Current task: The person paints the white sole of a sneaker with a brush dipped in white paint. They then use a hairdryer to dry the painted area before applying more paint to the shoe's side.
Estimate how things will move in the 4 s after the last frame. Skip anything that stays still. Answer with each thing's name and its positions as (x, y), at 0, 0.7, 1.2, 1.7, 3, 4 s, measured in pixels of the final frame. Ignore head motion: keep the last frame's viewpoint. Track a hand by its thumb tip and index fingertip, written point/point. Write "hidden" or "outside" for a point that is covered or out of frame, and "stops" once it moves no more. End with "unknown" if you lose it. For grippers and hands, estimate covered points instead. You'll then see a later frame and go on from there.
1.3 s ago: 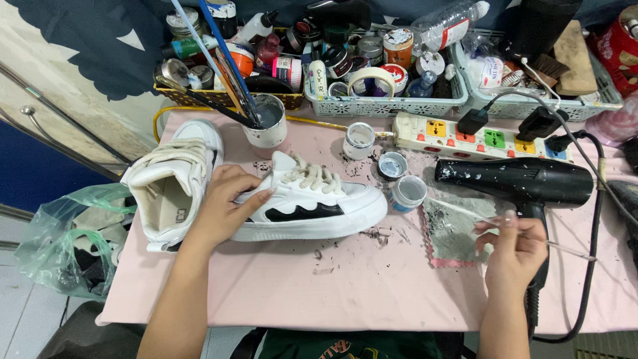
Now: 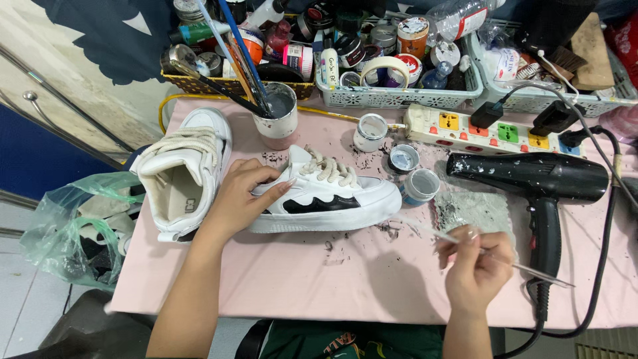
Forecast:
white sneaker with black wavy stripe: (322, 199) (322, 200) (321, 201) (321, 200) (319, 197) (321, 185)
thin white paintbrush: (483, 251) (416, 291) (412, 259) (450, 261) (445, 269) (369, 268)
right hand: (466, 230)/(463, 243) (399, 264)/(404, 276) (403, 244)/(402, 253) (422, 235)/(421, 244) (435, 247)/(431, 255) (352, 240)/(365, 256)

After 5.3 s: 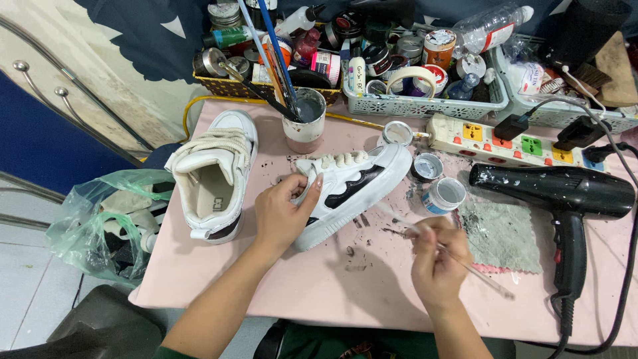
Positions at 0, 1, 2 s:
thin white paintbrush: (446, 250) (428, 241) (396, 257)
right hand: (424, 229)/(428, 239) (410, 227)/(413, 237) (392, 246)/(395, 251)

